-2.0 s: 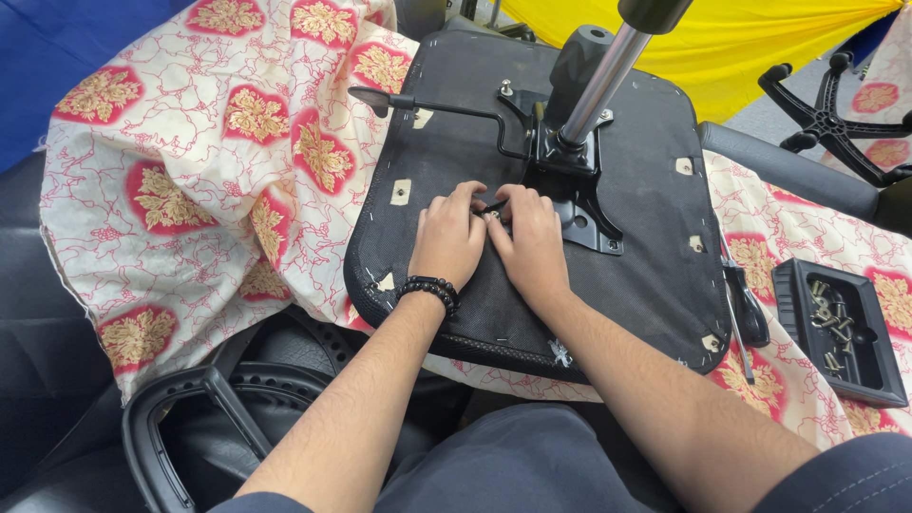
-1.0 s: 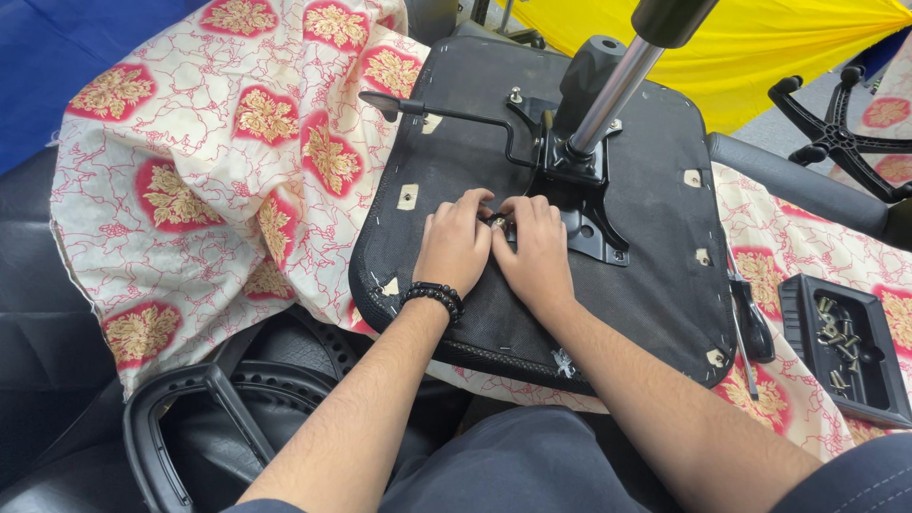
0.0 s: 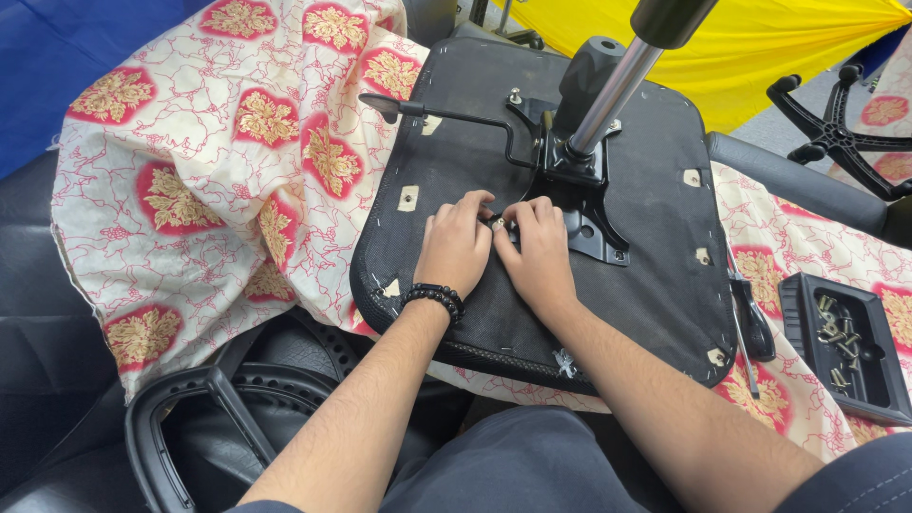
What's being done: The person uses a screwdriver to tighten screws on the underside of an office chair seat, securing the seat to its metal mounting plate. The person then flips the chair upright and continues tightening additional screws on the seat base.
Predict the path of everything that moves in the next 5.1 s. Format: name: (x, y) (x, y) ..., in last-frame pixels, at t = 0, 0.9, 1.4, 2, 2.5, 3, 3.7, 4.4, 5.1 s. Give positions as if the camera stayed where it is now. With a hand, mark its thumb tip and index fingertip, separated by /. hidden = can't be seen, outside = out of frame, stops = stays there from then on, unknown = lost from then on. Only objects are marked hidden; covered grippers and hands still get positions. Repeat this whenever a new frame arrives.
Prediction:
right hand: (497, 228)/(507, 220) (496, 228)/(515, 225) (497, 228)/(508, 223) (497, 230)/(515, 223) (497, 227)/(512, 224) (491, 223)/(500, 204) (498, 227)/(520, 220) (508, 234)/(488, 215) (500, 222)/(512, 209)

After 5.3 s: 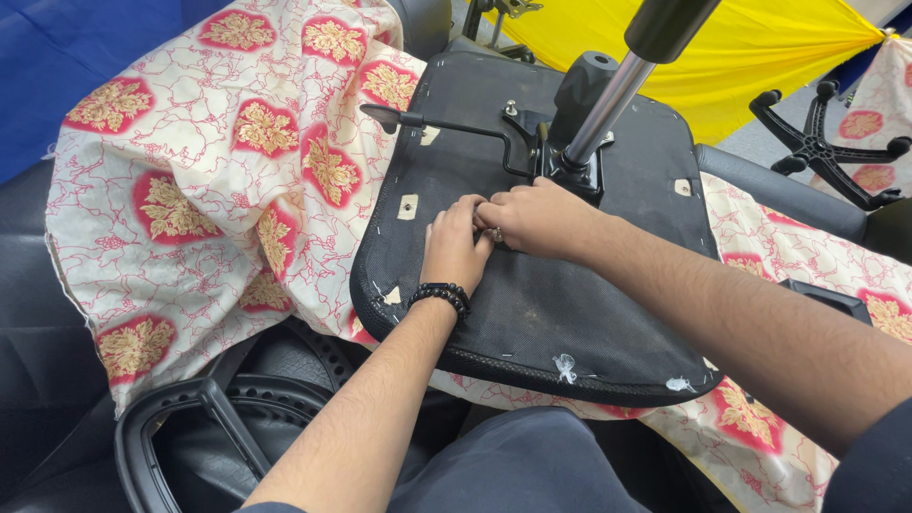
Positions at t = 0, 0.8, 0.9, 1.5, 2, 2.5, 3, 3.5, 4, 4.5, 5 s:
right hand: (500, 237)/(488, 221) (497, 238)/(488, 219) (485, 227)/(503, 215) (501, 238)/(503, 214) (495, 229)/(507, 217) (507, 245)/(489, 225) (496, 236)/(509, 222) (500, 235)/(500, 217) (490, 229)/(502, 216) (509, 248)/(496, 234) (495, 230)/(507, 219)

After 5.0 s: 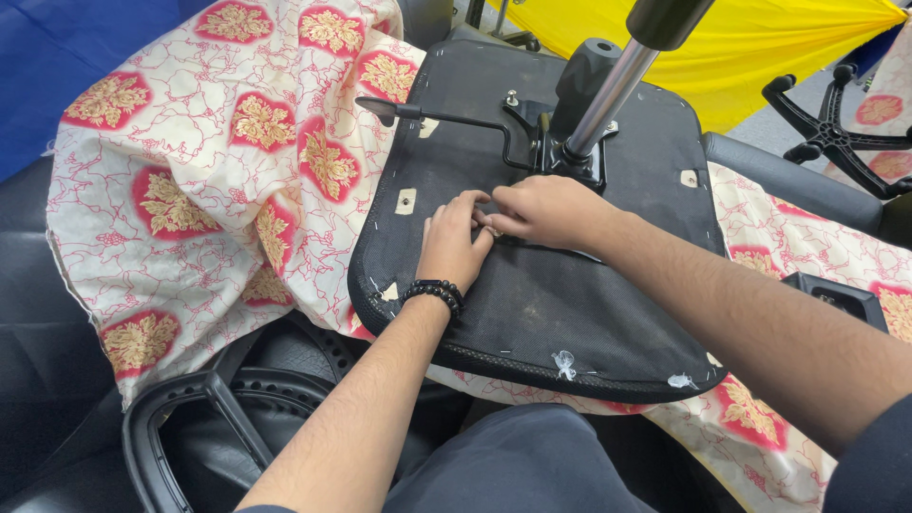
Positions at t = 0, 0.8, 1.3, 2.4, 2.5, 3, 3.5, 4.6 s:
brass-colored bolt: (494, 229) (494, 227) (499, 225) (548, 213) (559, 212) (606, 229) (701, 261) (855, 354)
small metal washer: hidden hidden hidden (490, 229) (488, 228) (582, 224) hidden (843, 325)
left hand: (492, 228)/(485, 200) (489, 227)/(484, 199) (487, 225)/(483, 198) (493, 231)/(490, 200) (489, 231)/(490, 201) (585, 228)/(571, 200) (684, 257)/(676, 226) (830, 328)/(841, 311)
right hand: (497, 223)/(509, 212) (492, 222)/(494, 209) (505, 239)/(485, 225) (560, 212)/(557, 208) (572, 211)/(568, 206) (624, 235)/(622, 232) (714, 265)/(711, 260) (874, 366)/(865, 356)

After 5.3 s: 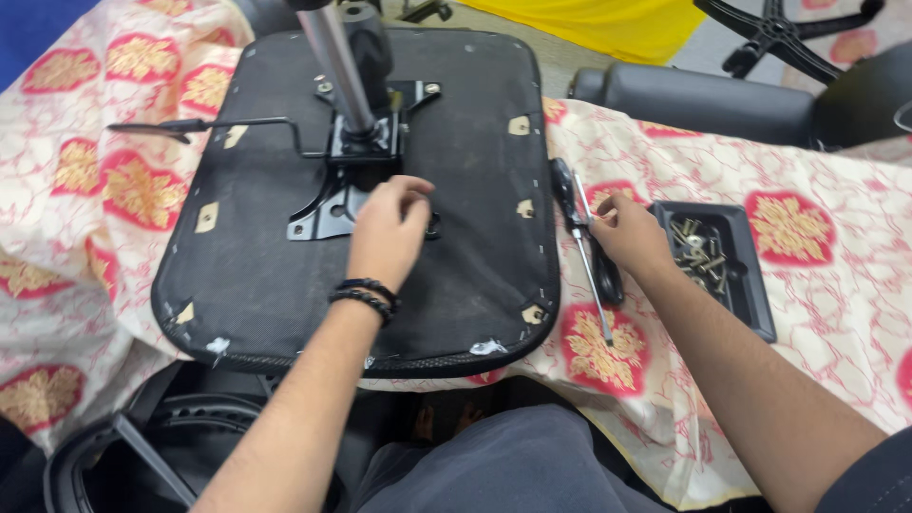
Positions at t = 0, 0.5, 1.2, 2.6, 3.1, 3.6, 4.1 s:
black chair seat with mounting plate and gas cylinder: (363, 185) (363, 185) (363, 185) (346, 175) (337, 171) (311, 165) (311, 192)
short black-handled Phillips screwdriver: (596, 239) (589, 238) (578, 215) (568, 225) stops
left hand: (421, 199)/(424, 187) (363, 164)/(348, 155) (245, 212)/(233, 196) (99, 243)/(169, 235) (122, 248)/(136, 254) (175, 298)/(198, 336) (218, 321)/(222, 356)
right hand: (594, 225)/(603, 213) (588, 254)/(604, 234) (577, 219)/(598, 197) (510, 241)/(536, 258) (509, 223)/(526, 237) (514, 141)/(522, 142) (502, 97)/(506, 107)

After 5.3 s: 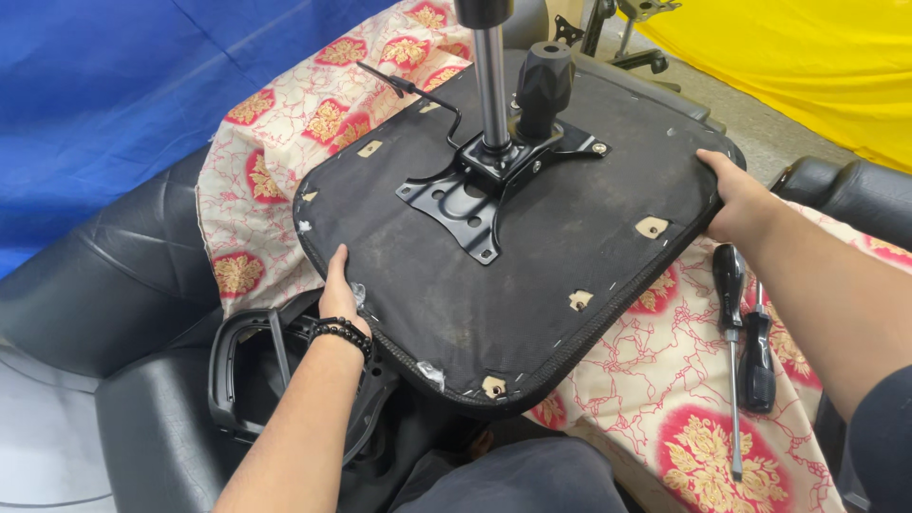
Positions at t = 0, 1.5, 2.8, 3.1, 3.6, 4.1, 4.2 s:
black chair seat with mounting plate and gas cylinder: (484, 188) (461, 167) (477, 180) stops
short black-handled Phillips screwdriver: (757, 328) (757, 328) (760, 312) (764, 244) (661, 170) (640, 149) (636, 144)
left hand: (343, 247)/(354, 261) (337, 133)/(352, 140) (541, 240)/(544, 232) (554, 243)/(556, 234) (573, 210)/(578, 189) (580, 202)/(586, 199) (581, 202)/(587, 200)
right hand: (698, 149)/(680, 166) (642, 285)/(678, 287) (743, 344)/(781, 339) (772, 269)/(776, 263) (695, 148)/(731, 144) (660, 135)/(699, 120) (654, 128)/(691, 113)

